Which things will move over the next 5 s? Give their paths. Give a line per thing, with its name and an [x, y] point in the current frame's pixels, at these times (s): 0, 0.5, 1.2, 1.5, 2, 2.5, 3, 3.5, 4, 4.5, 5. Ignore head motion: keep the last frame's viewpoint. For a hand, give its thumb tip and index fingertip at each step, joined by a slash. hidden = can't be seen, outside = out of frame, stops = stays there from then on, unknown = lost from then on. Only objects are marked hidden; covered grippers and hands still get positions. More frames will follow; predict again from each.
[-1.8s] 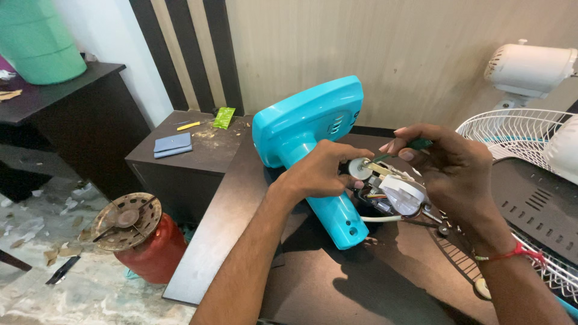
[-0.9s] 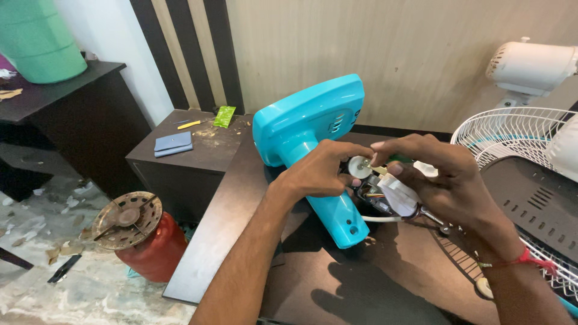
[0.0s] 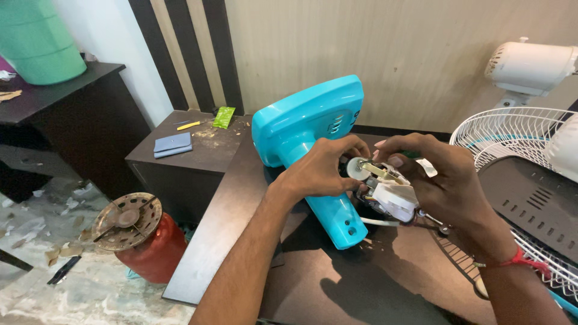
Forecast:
green screwdriver: [405, 155] [403, 156] [402, 157] [394, 158] [388, 160] [384, 163] [391, 167] [392, 168] [387, 160] [394, 165] [381, 162]
left hand: [363, 190]/[366, 156] [365, 189]/[368, 157] [361, 172]/[366, 159] stops
right hand: [392, 160]/[382, 149] [392, 163]/[384, 151] [388, 164]/[381, 152] [385, 166]/[380, 152] [385, 176]/[373, 134] [408, 174]/[369, 154] [397, 177]/[376, 167] [380, 177]/[376, 162] [377, 167]/[390, 144] [388, 176]/[391, 157] [382, 166]/[389, 150]

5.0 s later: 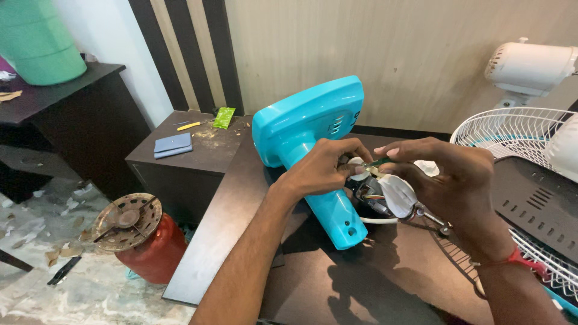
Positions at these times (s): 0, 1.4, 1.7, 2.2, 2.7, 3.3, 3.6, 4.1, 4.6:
green screwdriver: [382, 162] [389, 167] [389, 170] [389, 162] [389, 162] [389, 162] [391, 158] [395, 164] [398, 160]
left hand: [364, 172]/[368, 161] [366, 170]/[369, 161] [364, 173]/[370, 162] [366, 186]/[375, 159] stops
right hand: [382, 166]/[390, 149] [384, 178]/[386, 157] [387, 179]/[390, 161] [389, 174]/[395, 147] [385, 175]/[392, 149] [385, 173]/[394, 149] [388, 168]/[399, 156] [388, 172]/[394, 153] [385, 172]/[384, 154]

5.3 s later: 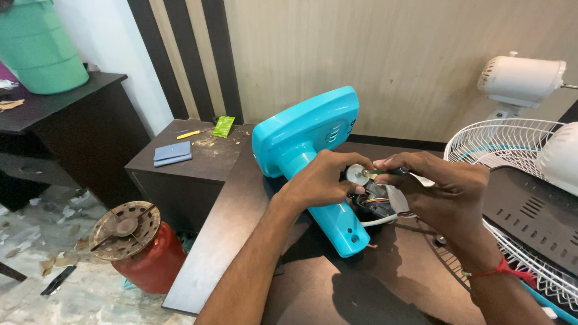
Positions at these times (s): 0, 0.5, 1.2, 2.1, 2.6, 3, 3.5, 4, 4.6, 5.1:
green screwdriver: [396, 171] [465, 136] [430, 182] [426, 186] [426, 189] [424, 193] [436, 193] [450, 194] [437, 184] [427, 195]
left hand: [361, 192]/[372, 167] [361, 193]/[373, 167] [367, 187]/[377, 171] [367, 177]/[371, 168] [371, 194]/[372, 160] [371, 198]/[360, 165] [366, 186]/[371, 161] [363, 194]/[372, 157] [359, 200]/[361, 174] [358, 202]/[363, 175]
right hand: [384, 173]/[386, 161] [447, 136]/[448, 119] [399, 197]/[395, 177] [396, 200]/[392, 181] [384, 207]/[386, 180] [387, 211]/[386, 179] [415, 186]/[400, 164] [414, 216]/[395, 184] [403, 191]/[399, 179] [404, 216]/[392, 176]

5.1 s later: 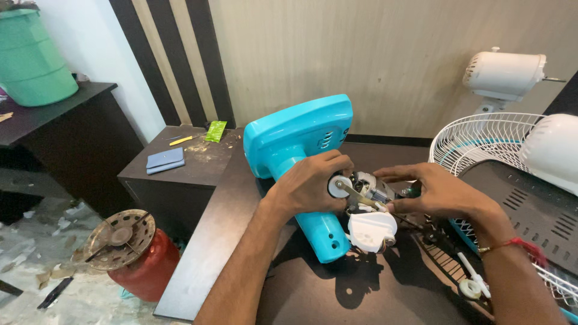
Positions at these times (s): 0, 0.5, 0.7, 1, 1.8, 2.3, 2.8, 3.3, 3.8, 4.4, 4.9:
green screwdriver: [411, 190] [410, 189] [411, 181] [416, 150] [414, 155] [391, 188] [398, 203] hidden hidden hidden hidden
fan motor assembly with white bracket: [366, 200] [363, 197] [363, 197] [362, 200] [361, 199] [361, 199] [361, 200] [360, 200] [367, 179] stops
left hand: [344, 201]/[347, 174] [344, 203]/[353, 163] [341, 205]/[349, 168] [337, 208]/[347, 172] [337, 209]/[346, 172] [335, 209]/[345, 171] [336, 209]/[348, 173] [338, 207]/[351, 167] [341, 180]/[340, 134] [339, 196]/[361, 142] [348, 205]/[365, 139]
right hand: [389, 213]/[378, 173] [381, 207]/[377, 177] [384, 196]/[379, 167] [401, 157]/[398, 139] [417, 162]/[417, 146] [402, 194]/[402, 185] [397, 197]/[396, 183] [367, 233]/[355, 173] [370, 219]/[375, 149] [365, 193]/[394, 148] [366, 191]/[388, 153]

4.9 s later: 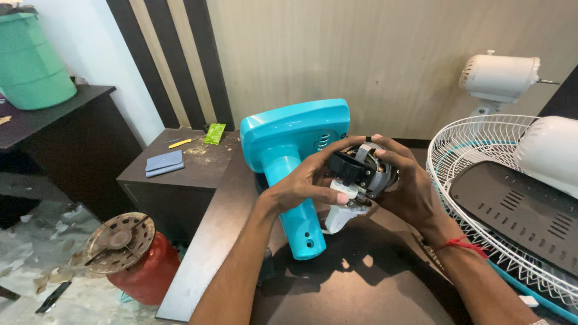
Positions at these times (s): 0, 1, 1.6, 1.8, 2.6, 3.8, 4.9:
fan motor assembly with white bracket: [362, 174] [359, 177] [357, 175] [359, 173] [371, 169] [385, 180] [392, 201]
small white plastic gear: [468, 289] [468, 289] [468, 289] [468, 289] [468, 289] [459, 152] [413, 142]
left hand: [343, 204]/[359, 140] [357, 184]/[358, 149] [367, 177]/[359, 152] [369, 174]/[361, 152] [376, 192]/[364, 138] [392, 222]/[368, 140] [391, 255]/[392, 161]
right hand: [362, 191]/[382, 153] [357, 182]/[383, 157] [394, 183]/[398, 138] [427, 214]/[428, 201] [481, 284]/[462, 266] [471, 161]/[492, 123] [420, 152]/[460, 131]

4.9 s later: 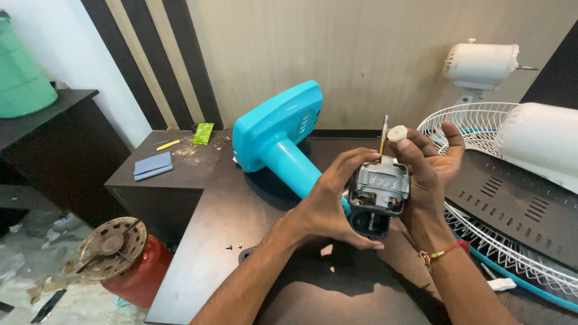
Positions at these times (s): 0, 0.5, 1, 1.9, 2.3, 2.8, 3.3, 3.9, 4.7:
small white plastic gear: [397, 134] [405, 139] [404, 206] [376, 227] [369, 225] [381, 228] [371, 230] [364, 232] [363, 230]
left hand: [379, 246]/[376, 153] [384, 241]/[366, 155] [386, 242]/[360, 154] [383, 242]/[362, 154] [386, 244]/[368, 159] [380, 243]/[367, 166] stops
right hand: [404, 143]/[443, 121] [409, 148]/[473, 124] [409, 216]/[465, 168] [382, 238]/[409, 191] [376, 234]/[389, 200] [386, 239]/[394, 215] [381, 244]/[382, 229] [389, 241]/[394, 227] [383, 237]/[387, 227]

